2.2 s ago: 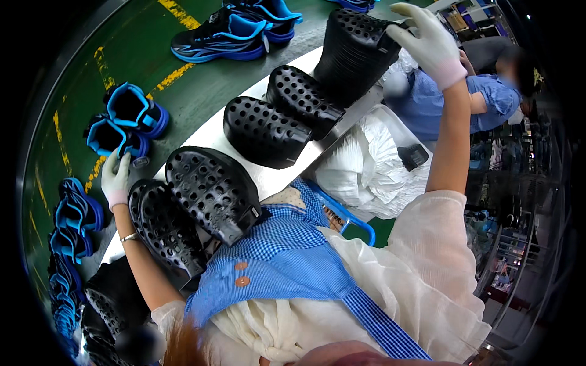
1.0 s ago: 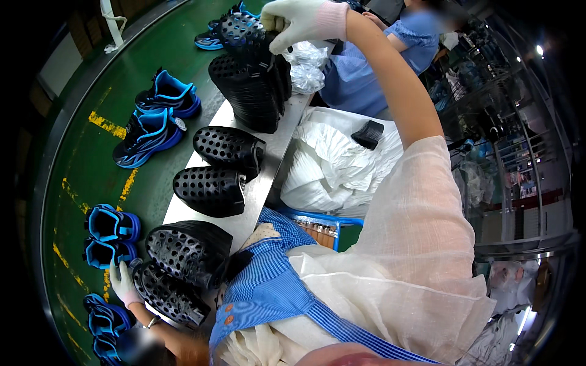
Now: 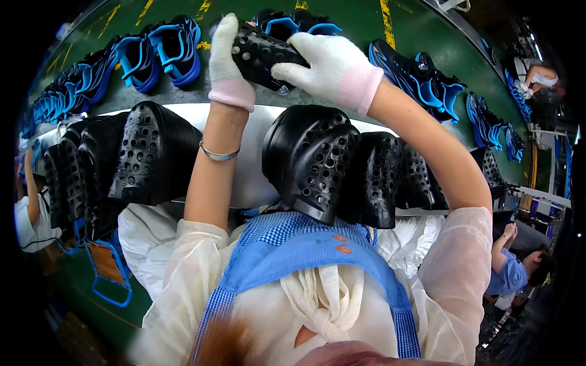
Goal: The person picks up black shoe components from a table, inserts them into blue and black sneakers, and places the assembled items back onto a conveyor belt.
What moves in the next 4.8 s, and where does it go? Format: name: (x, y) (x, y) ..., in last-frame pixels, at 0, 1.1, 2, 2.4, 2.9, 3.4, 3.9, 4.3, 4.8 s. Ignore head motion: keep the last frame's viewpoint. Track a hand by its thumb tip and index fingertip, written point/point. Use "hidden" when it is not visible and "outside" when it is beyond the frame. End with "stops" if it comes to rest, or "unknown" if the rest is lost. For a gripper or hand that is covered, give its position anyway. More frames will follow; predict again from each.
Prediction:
black perforated shoe insert: hidden hidden hidden (480, 158) (478, 159) (479, 163) (433, 120) (310, 52) (314, 60)
blue and black sneaker with tag: (275, 25) (267, 45) (259, 43) (239, 42) (233, 38) (231, 38) (239, 41) (229, 42) (229, 42)
left hand: (224, 21)/(243, 20) (307, 80)/(297, 74) (279, 68)/(267, 70) (257, 63)/(253, 60) (252, 58)/(244, 54) (248, 57)/(238, 51) (246, 50)/(236, 26) (287, 25)/(330, 24) (302, 62)/(297, 51)
right hand: (277, 73)/(303, 63) (289, 53)/(285, 49) (492, 122)/(496, 115) (491, 189)/(495, 182) (481, 189)/(488, 179) (481, 190)/(488, 183) (529, 200)/(539, 199) (381, 91)/(390, 56) (337, 68)/(359, 68)

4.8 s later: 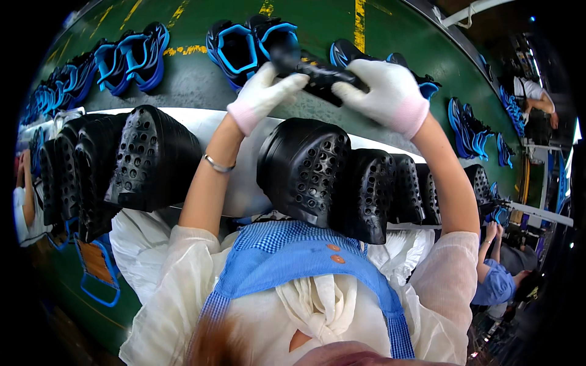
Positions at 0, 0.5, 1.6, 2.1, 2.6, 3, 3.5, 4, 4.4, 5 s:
black perforated shoe insert: (319, 174) (319, 174) (319, 174) (319, 174) (319, 174) (319, 174) (319, 174) (319, 174) (317, 164) (328, 190)
blue and black sneaker with tag: (233, 52) (233, 52) (233, 52) (215, 47) (189, 34) stops
blue and black sneaker: (275, 37) (282, 56) (268, 57) (246, 60) (223, 35) stops
blue and black sneaker with tag: (348, 57) (348, 57) (348, 57) (348, 57) (348, 57) (368, 80) (350, 73) (320, 88) (313, 74) (313, 74)
left hand: (301, 77)/(297, 64) (315, 96)/(310, 85) (311, 99)/(297, 91) (252, 86)/(238, 68) (281, 41)/(265, 6) (350, 50)/(343, 31) (319, 35)/(326, 32) (318, 38)/(317, 24) (281, 64)/(281, 54) (280, 78)/(289, 72)
right hand: (336, 86)/(357, 85) (330, 61)/(352, 63) (287, 61)/(286, 60) (436, 127)/(438, 123) (462, 204)/(463, 199) (449, 212)/(452, 205) (438, 212)/(441, 206) (378, 222)/(390, 188) (316, 219)/(322, 192) (352, 245)/(358, 203)

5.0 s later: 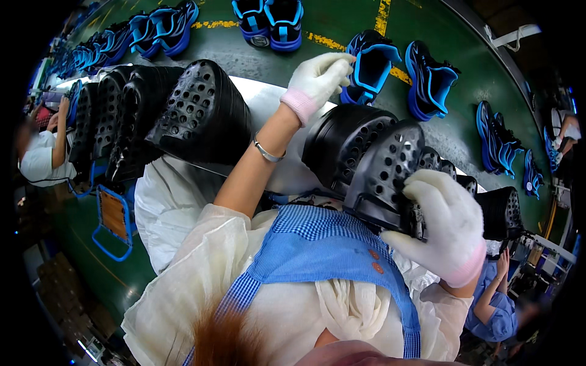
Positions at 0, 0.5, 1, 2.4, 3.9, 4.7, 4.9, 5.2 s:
black perforated shoe insert: (385, 172) (360, 88) (371, 74) hidden hidden hidden hidden hidden
black perforated shoe insert: (432, 185) (432, 185) (432, 185) (432, 185) (397, 183) (423, 139) (398, 86) (378, 61)
blue and black sneaker with tag: (370, 66) (370, 66) (370, 66) (334, 39) (325, 24) stops
left hand: (348, 61)/(356, 59) (351, 39)/(369, 34) (348, 37)/(353, 45) (350, 83)/(341, 80) (337, 50)/(341, 30) (391, 38)/(422, 69) (398, 21)/(426, 56) (383, 36)/(392, 40)
right hand: (395, 235)/(411, 190) (381, 131)/(398, 88) (383, 88)/(398, 90) (323, 45)/(322, 35) (391, 242)/(422, 207) (439, 206)/(469, 153) (423, 142)/(436, 97) (400, 119)/(410, 94)

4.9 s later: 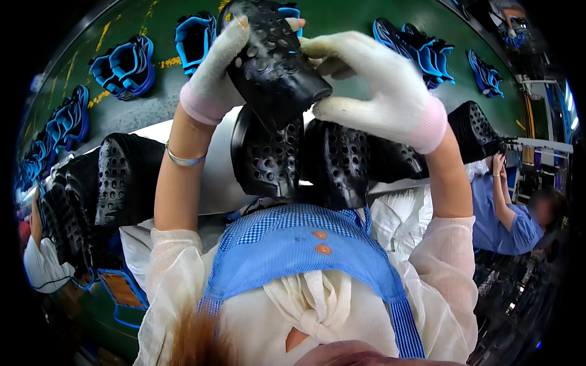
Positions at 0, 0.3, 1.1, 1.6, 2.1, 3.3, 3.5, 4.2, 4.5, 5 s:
black perforated shoe insert: (273, 66) (252, 50) (287, 45) (289, 30) hidden hidden hidden hidden hidden hidden
black perforated shoe insert: (273, 156) (273, 156) (273, 156) (273, 156) (273, 156) (273, 156) (273, 156) (273, 156) (273, 156) (277, 137)
blue and black sneaker: (289, 16) (289, 16) (289, 16) (269, 27) (267, 32) (237, 43) (240, 42) (236, 44) (229, 48) (221, 44)
blue and black sneaker with tag: (403, 48) (403, 48) (403, 48) (403, 48) (403, 48) (403, 48) (403, 48) (344, 43) (328, 55) (322, 49)
blue and black sneaker: (430, 50) (430, 50) (430, 50) (430, 50) (430, 50) (416, 44) (416, 49) (381, 47) (362, 66) (340, 60)
left hand: (227, 10)/(296, 18) (242, 26)/(261, 22) (284, 26)/(290, 37) (295, 61)/(294, 53) (292, 67)/(284, 72) (264, 64)/(249, 74) (264, 68)/(249, 77) (259, 66)/(243, 76) (253, 66)/(240, 72) (229, 62)/(220, 41)
right hand: (318, 109)/(314, 55) (292, 96)/(298, 64) (306, 59)/(318, 60) (294, 31)/(317, 30) (276, 45)/(278, 41) (412, 60)/(424, 57) (405, 58)/(414, 58) (364, 43)/(375, 49) (343, 60)/(352, 59) (289, 191)/(288, 167)

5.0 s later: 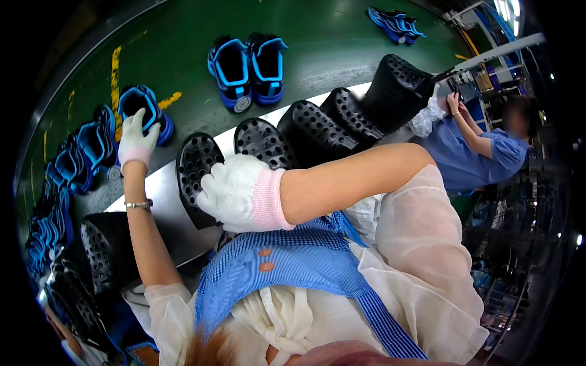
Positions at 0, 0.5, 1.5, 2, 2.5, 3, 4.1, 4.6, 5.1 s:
black perforated shoe insert: (200, 176) (202, 185) (233, 72) (220, 71) hidden hidden hidden hidden hidden
black perforated shoe insert: (264, 145) (264, 145) (264, 145) (264, 145) (264, 145) (264, 145) (273, 162) (195, 97) (203, 77)
blue and black sneaker: (144, 112) (129, 121) stops
blue and black sneaker with tag: (230, 73) (230, 73) (230, 73) (211, 75) (205, 80) (206, 81) (179, 95) (169, 99) (160, 103)
left hand: (157, 124)/(144, 109) (162, 108)/(159, 95) (210, 65)/(214, 76) (228, 101)/(228, 96) (232, 116)/(227, 115) (231, 105)/(217, 113) (184, 100)/(178, 82) (168, 74)/(208, 60) (183, 62)/(193, 58)
right hand: (230, 217)/(222, 197) (235, 228)/(223, 193) (244, 80)/(261, 70) (225, 72)/(242, 66) (226, 80)/(225, 80) (211, 77)/(218, 73) (306, 203)/(295, 156) (244, 140)/(232, 88) (222, 97)/(245, 77)

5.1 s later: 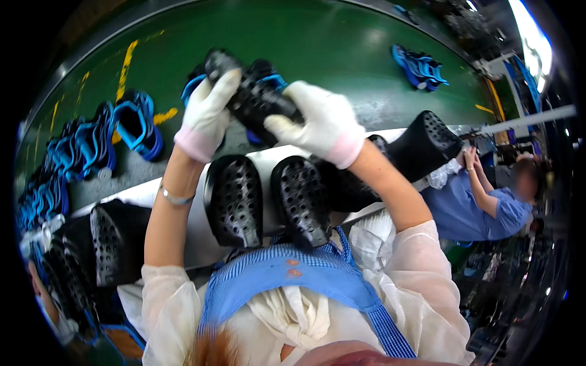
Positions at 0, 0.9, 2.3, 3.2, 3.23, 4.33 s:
black perforated shoe insert: (252, 96) (276, 86) hidden hidden hidden hidden
blue and black sneaker: (266, 81) (255, 90) (251, 99) (265, 108) (265, 108) hidden
left hand: (232, 72)/(242, 69) (276, 120)/(272, 113) (266, 126)/(250, 128) (207, 188)/(226, 178) (208, 187)/(227, 178) (159, 158)/(149, 131)
right hand: (269, 123)/(294, 107) (276, 89)/(298, 91) (266, 95)/(274, 93) (325, 188)/(318, 174) (326, 187)/(318, 174) (419, 189)/(419, 184)

